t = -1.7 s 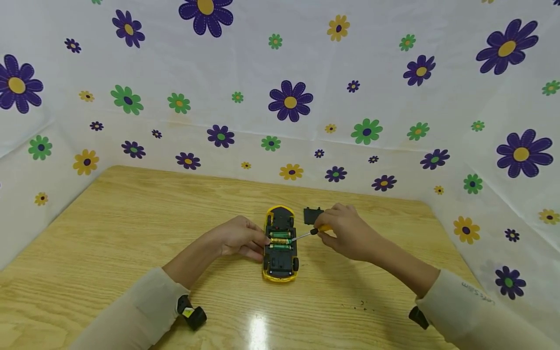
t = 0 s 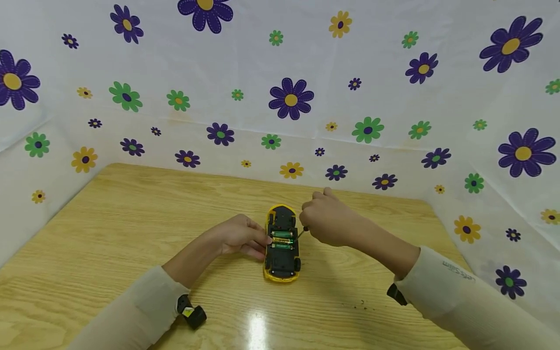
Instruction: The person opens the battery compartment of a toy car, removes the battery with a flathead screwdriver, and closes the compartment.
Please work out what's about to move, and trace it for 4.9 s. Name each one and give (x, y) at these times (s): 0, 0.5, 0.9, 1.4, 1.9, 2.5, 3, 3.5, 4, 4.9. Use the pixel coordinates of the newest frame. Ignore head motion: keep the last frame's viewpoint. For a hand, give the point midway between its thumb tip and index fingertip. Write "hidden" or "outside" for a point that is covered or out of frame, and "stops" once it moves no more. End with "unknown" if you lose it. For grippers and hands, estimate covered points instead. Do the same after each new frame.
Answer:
yellow-handled screwdriver: (305, 229) (309, 230) (313, 231) (317, 231) (322, 234) (321, 237) (322, 234) (318, 236) (310, 235) (305, 236)
right hand: (310, 226) (312, 228) (315, 231) (317, 233) (318, 236) (319, 239) (320, 236) (317, 239) (314, 237) (310, 235)

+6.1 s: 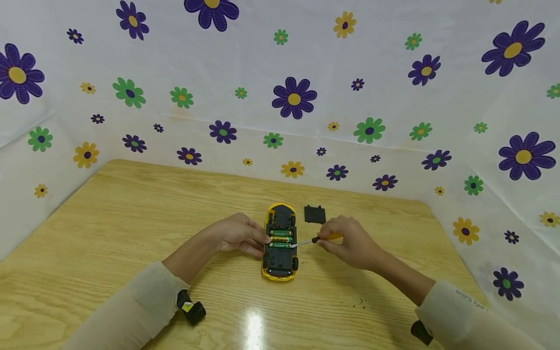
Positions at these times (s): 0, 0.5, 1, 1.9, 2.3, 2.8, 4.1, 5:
yellow-handled screwdriver: (320, 238) (321, 239) (328, 233) (336, 225) (342, 228) stops
right hand: (318, 241) (319, 242) (321, 231) (330, 221) (335, 219) (336, 223) (335, 217) (300, 220)

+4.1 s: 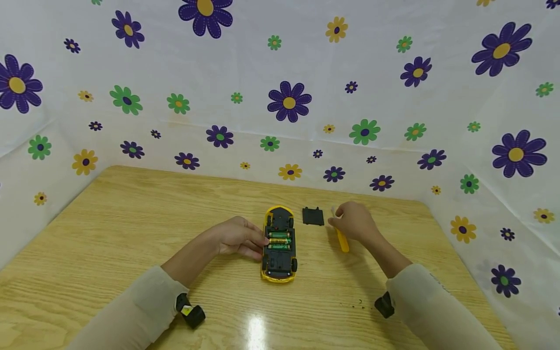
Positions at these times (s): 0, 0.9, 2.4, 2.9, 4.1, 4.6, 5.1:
green battery: (279, 234) (279, 234) (278, 235) (278, 234) (302, 223) (313, 224) (311, 227)
right hand: (333, 218) (298, 222) (285, 230) (282, 230) (306, 222) (316, 222) (314, 226)

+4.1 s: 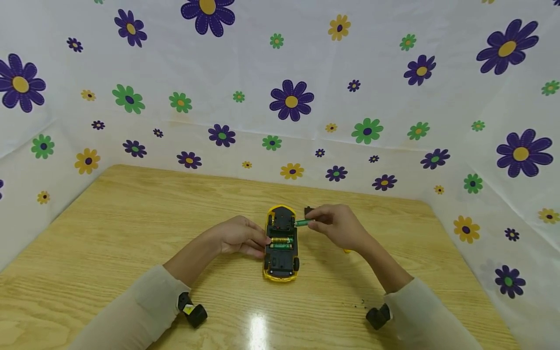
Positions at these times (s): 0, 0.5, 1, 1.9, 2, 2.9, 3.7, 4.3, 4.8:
right hand: (308, 221) (318, 221) (316, 225) (317, 227) (317, 228) (298, 228) (278, 240) stops

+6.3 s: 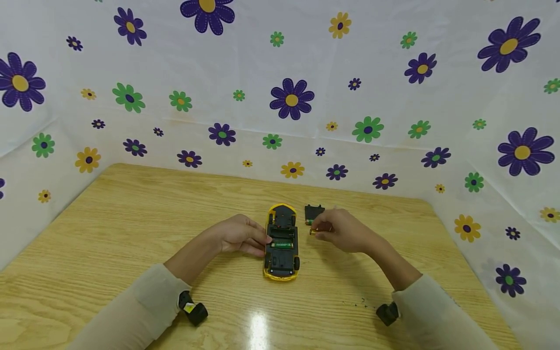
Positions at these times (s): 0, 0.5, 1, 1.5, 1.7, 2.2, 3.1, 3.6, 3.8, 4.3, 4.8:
right hand: (314, 233) (313, 233) (311, 232) (314, 226) (314, 223) (301, 227) (280, 245) (279, 246) (280, 244) (280, 244) (286, 237)

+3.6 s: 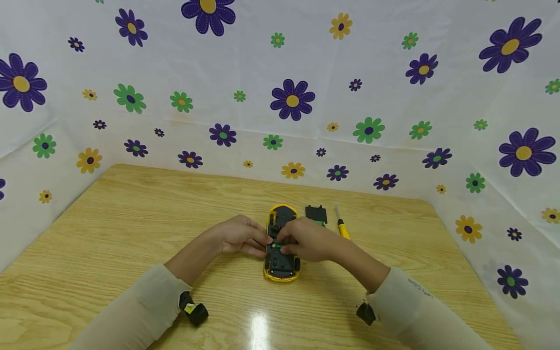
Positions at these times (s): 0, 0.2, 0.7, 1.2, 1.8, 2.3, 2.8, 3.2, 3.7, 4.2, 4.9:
green battery: (280, 245) (280, 245) (280, 245) (286, 238) (306, 233) (315, 231) (316, 235) stops
right hand: (279, 246) (281, 245) (281, 245) (287, 238) (306, 233) (316, 231) (313, 233) (313, 233) (319, 224) (321, 210) (318, 207)

